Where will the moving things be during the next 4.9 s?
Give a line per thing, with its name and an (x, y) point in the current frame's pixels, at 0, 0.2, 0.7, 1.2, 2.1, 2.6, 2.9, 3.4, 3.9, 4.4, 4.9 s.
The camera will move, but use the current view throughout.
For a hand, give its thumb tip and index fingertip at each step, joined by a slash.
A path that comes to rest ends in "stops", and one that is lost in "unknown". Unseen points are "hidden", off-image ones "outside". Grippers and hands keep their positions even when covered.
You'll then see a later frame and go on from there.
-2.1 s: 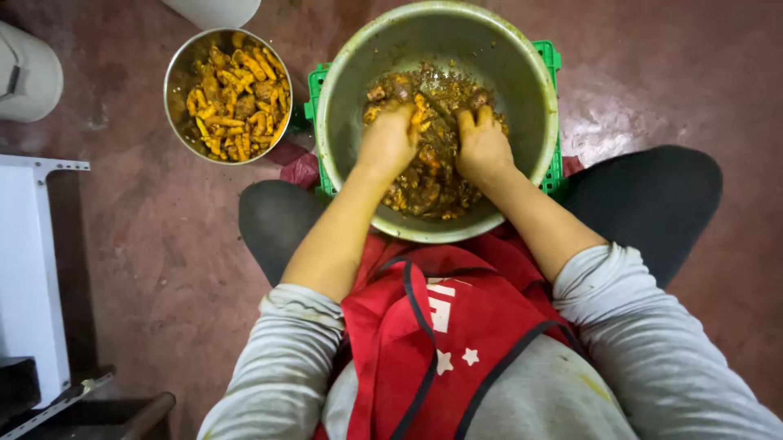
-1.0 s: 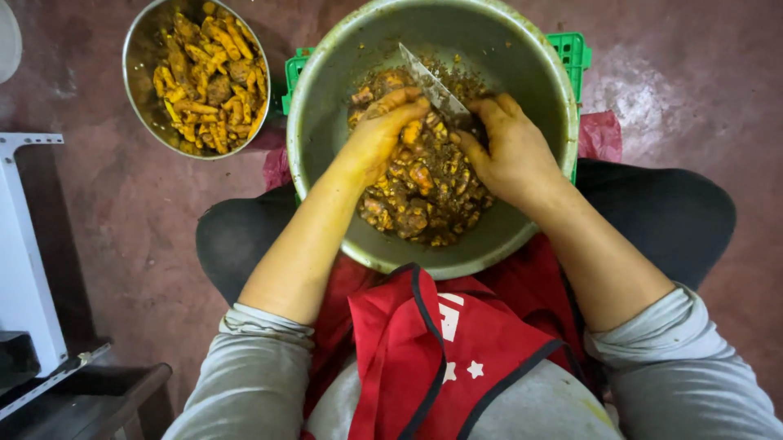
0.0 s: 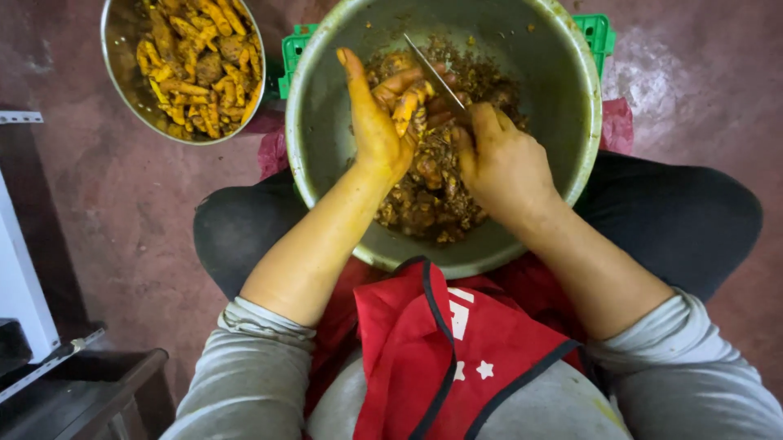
kitchen knife with brown handle: (456, 101) (424, 137) (455, 108) (431, 137) (444, 113) (434, 120) (443, 108) (426, 130) (456, 103) (456, 109) (469, 100)
branched orange turmeric root: (411, 106) (413, 99) (418, 112) (417, 101) (420, 120) (409, 113) (410, 117) (415, 104) (416, 117) (420, 123) (444, 116)
left hand: (343, 58)/(445, 69) (344, 59)/(444, 69) (354, 58)/(456, 70) (345, 63)/(436, 55) (393, 78)/(397, 21) (339, 60)/(437, 73) (340, 57)/(444, 70) (336, 59)/(442, 79) (329, 61)/(418, 72) (354, 73)/(420, 46) (419, 111)/(443, 50)
right hand: (458, 135)/(473, 124) (431, 174)/(441, 162) (458, 143)/(466, 134) (438, 169)/(451, 162) (449, 152)/(461, 145) (434, 150)/(443, 142) (444, 143)/(456, 135) (436, 165)/(448, 155) (454, 140)/(460, 137) (456, 141)/(467, 140) (446, 119)/(453, 114)

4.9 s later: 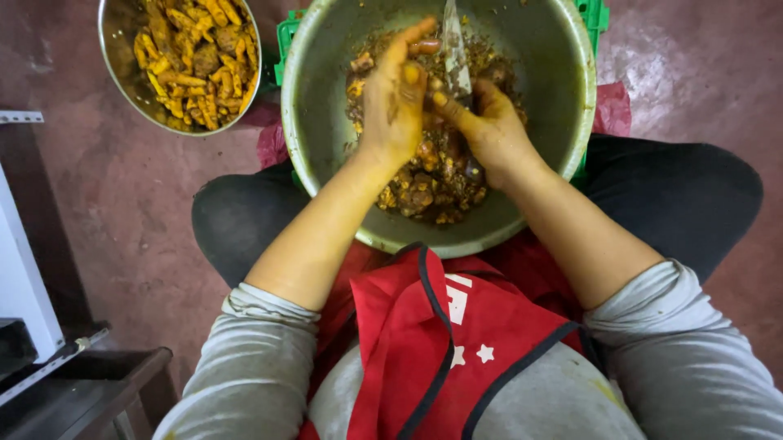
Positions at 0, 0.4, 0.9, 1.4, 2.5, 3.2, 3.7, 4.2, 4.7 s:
kitchen knife with brown handle: (459, 76) (467, 68) (433, 86) (446, 68) (446, 55) (434, 76) (462, 47) (435, 77) (438, 83)
branched orange turmeric root: (432, 88) (430, 99) (403, 96) (413, 95) (412, 95) (414, 86) (426, 81) (409, 97) (406, 97)
left hand: (406, 80)/(430, 23) (434, 67)/(450, 42) (346, 26)/(430, 46) (416, 61)/(417, 49) (407, 99)/(429, 55) (423, 106)/(436, 56) (429, 101)/(420, 38) (369, 42)/(421, 29) (358, 47)/(432, 41)
right hand: (436, 95)/(443, 91) (443, 89)/(452, 71) (439, 109)/(455, 107) (446, 94)/(464, 95) (448, 79)/(461, 90) (436, 101)/(455, 105) (463, 71)/(478, 80) (415, 120)/(450, 93) (413, 120)/(451, 97)

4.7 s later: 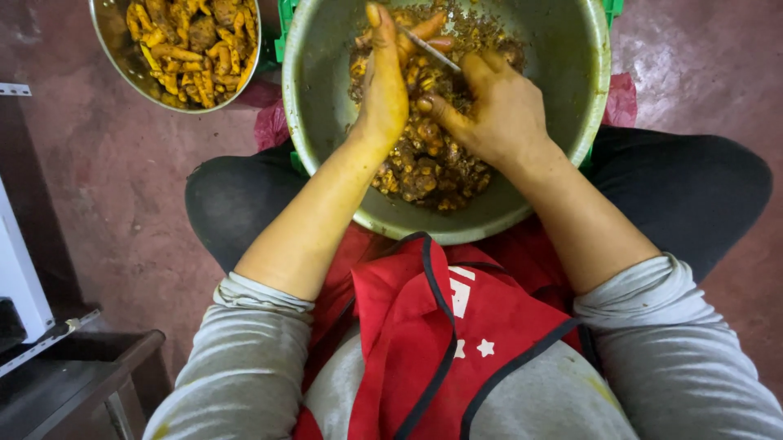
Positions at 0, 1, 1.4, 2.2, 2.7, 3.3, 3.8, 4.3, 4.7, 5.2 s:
kitchen knife with brown handle: (449, 64) (447, 73) (457, 69) (449, 84) (449, 88) (442, 88) (547, 133) (554, 136) (554, 137) (449, 94)
left hand: (371, 18)/(445, 17) (355, 5)/(442, 20) outside/(449, 28) outside/(443, 51) outside/(438, 50) outside/(439, 45) outside/(437, 60) outside/(436, 53) outside/(440, 57) outside/(415, 13)
right hand: (422, 101)/(461, 79) (425, 110)/(458, 75) (434, 108)/(458, 91) (428, 119)/(466, 84) (442, 99)/(462, 89) (418, 127)/(455, 85) (420, 128)/(450, 78) (422, 121)/(455, 109) (423, 124)/(453, 109) (417, 131)/(457, 84)

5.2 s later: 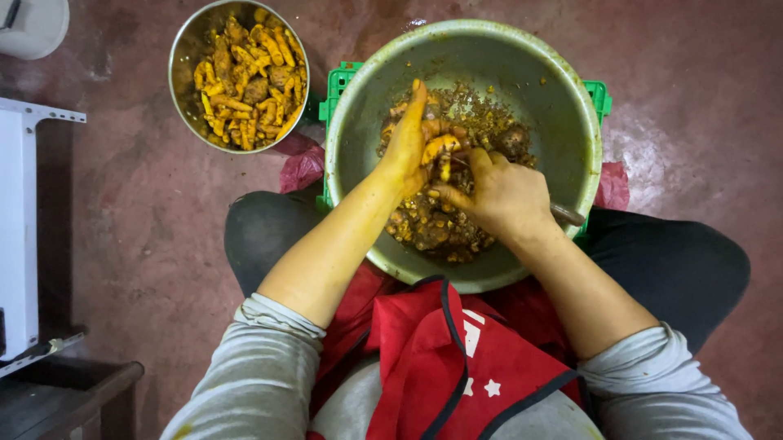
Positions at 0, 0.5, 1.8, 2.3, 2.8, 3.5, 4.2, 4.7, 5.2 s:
kitchen knife with brown handle: (465, 163) (552, 211) (465, 163) (557, 213) (551, 209) (460, 169) stops
left hand: (417, 84)/(441, 98) (422, 89)/(446, 100) (410, 83)/(457, 130) (413, 88)/(455, 133) (400, 85)/(458, 128) (400, 89)/(460, 133) (455, 109)/(459, 121) (453, 107)/(458, 121) (454, 106)/(459, 127)
right hand: (435, 190)/(472, 156) (436, 188)/(471, 161) (438, 186)/(471, 150) (443, 184)/(474, 178) (439, 191)/(466, 176) (443, 183)/(471, 168) (455, 177)/(469, 169) (442, 186)/(468, 171) (444, 188)/(469, 166)

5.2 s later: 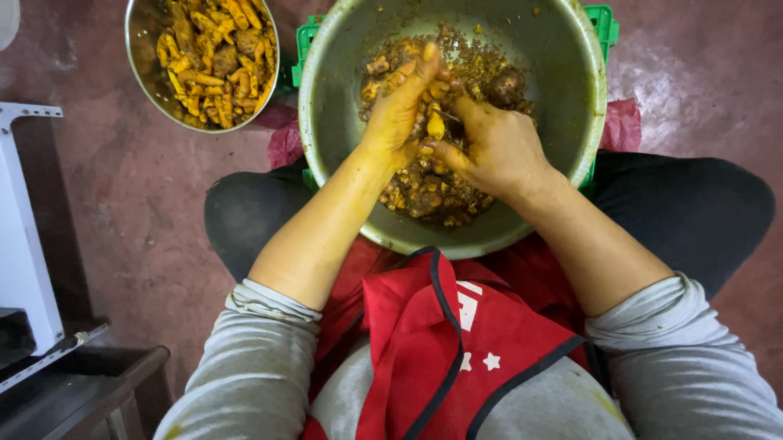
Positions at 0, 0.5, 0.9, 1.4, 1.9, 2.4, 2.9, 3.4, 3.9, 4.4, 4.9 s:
kitchen knife with brown handle: (454, 121) (451, 128) (454, 123) (446, 132) (441, 139) (435, 126) (445, 113) (455, 99) hidden hidden hidden
branched orange turmeric root: (434, 115) (430, 115) (429, 113) (427, 121) (423, 119) (423, 126) (418, 114) (426, 123) (433, 93) (424, 90) (418, 94)
left hand: (432, 49)/(442, 75) (429, 50)/(427, 67) (415, 46)/(440, 89) (418, 77)/(438, 82) (421, 81)/(437, 67) (428, 87)/(444, 67) (419, 58)/(436, 71) (447, 65)/(438, 113) (412, 35)/(461, 81) (373, 36)/(448, 79) (357, 45)/(441, 74)
right hand: (433, 147)/(459, 118) (424, 143)/(453, 134) (436, 138)/(457, 125) (424, 147)/(439, 78) (425, 154)/(453, 133) (414, 161)/(443, 119) (423, 156)/(442, 133) (423, 146)/(458, 95) (461, 98)/(480, 94) (460, 123)/(458, 108) (440, 146)/(441, 142)

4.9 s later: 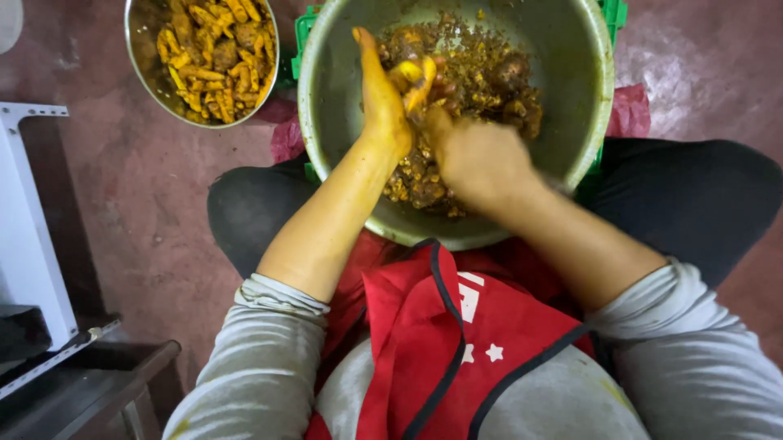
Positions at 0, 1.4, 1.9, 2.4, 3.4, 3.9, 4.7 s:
kitchen knife with brown handle: hidden hidden hidden hidden (459, 73) (459, 96) (450, 85)
branched orange turmeric root: (418, 83) (428, 87) (427, 86) (433, 87) (438, 93) (443, 100) (441, 102)
left hand: (354, 34)/(442, 62) (381, 36)/(394, 28) (384, 40)/(423, 43) (393, 36)/(452, 75) (398, 46)/(466, 49) (423, 68)/(469, 63) (419, 70)/(464, 62)
right hand: (441, 136)/(443, 133) (470, 114)/(471, 117) (452, 137)/(454, 127) (472, 120)/(470, 116) (429, 110)/(475, 83) (442, 118)/(468, 95) (449, 119)/(465, 99)

